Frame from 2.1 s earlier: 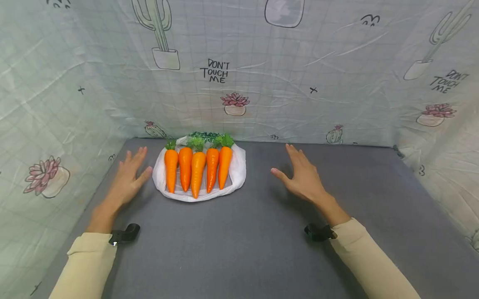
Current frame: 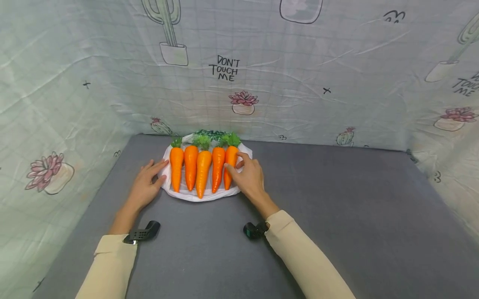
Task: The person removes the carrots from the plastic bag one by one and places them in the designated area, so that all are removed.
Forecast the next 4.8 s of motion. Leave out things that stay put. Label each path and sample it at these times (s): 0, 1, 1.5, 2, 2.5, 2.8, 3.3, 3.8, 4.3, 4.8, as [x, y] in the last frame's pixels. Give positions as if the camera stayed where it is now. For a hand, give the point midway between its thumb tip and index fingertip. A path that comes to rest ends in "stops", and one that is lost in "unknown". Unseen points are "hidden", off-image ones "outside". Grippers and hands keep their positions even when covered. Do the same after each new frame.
orange toy carrot with broad green leaves: [231, 163] [229, 163] [230, 161] [236, 155] [249, 154] [254, 156] [258, 161] [258, 164] stops
right hand: [230, 159] [230, 158] [231, 155] [238, 148] [251, 148] [257, 149] [262, 153] [261, 157] stops

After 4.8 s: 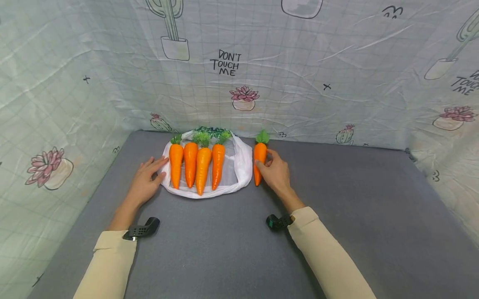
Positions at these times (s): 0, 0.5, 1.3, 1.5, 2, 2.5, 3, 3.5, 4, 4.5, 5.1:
right hand: [260, 155] [259, 156] [263, 150] [260, 148] [243, 147] [227, 152] [219, 156] [217, 158] [216, 159] [219, 160] [220, 154]

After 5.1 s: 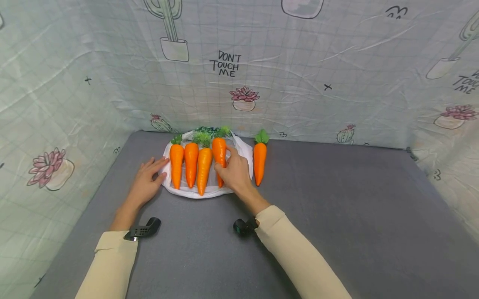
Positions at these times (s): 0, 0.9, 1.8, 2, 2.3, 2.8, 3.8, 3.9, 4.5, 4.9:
glossy dark orange toy carrot: [220, 157] [239, 150] [267, 148] [274, 150] [280, 155] [280, 162] [279, 164] stops
right hand: [221, 155] [240, 147] [267, 144] [274, 146] [280, 150] [281, 157] [279, 159] [278, 159] [279, 158] [280, 152]

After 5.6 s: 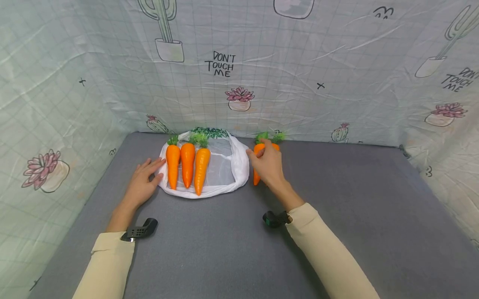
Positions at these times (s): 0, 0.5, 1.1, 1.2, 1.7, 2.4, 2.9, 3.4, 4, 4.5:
yellow-orange toy carrot: [201, 168] [201, 168] [201, 168] [201, 168] [201, 168] [201, 167] [201, 167] [203, 165] [209, 162] [214, 158]
right hand: [252, 145] [227, 149] [208, 158] [205, 159] [200, 164] [200, 165] [200, 168] [203, 165] [208, 161] [213, 159]

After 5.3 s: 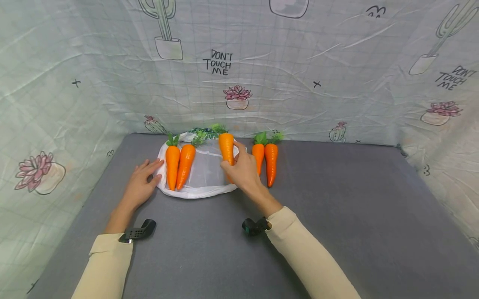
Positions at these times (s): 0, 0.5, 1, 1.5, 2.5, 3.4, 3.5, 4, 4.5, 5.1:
yellow-orange toy carrot: [227, 152] [245, 147] [261, 143] [279, 144] [294, 159] [292, 163] [292, 163] [294, 164] [291, 163] [286, 161]
right hand: [228, 151] [247, 147] [264, 143] [281, 143] [297, 157] [295, 160] [295, 160] [297, 159] [294, 160] [288, 158]

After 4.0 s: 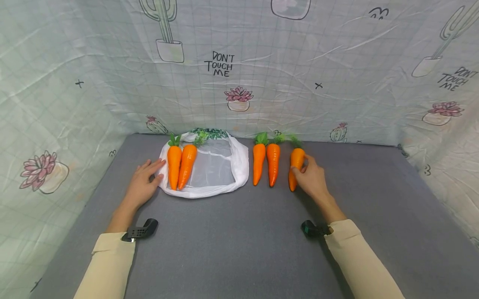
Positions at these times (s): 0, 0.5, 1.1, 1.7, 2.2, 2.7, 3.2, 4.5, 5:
right hand: [298, 161] [296, 162] [290, 160] [288, 150] [261, 146] [234, 146] [204, 154] [184, 165] [185, 168]

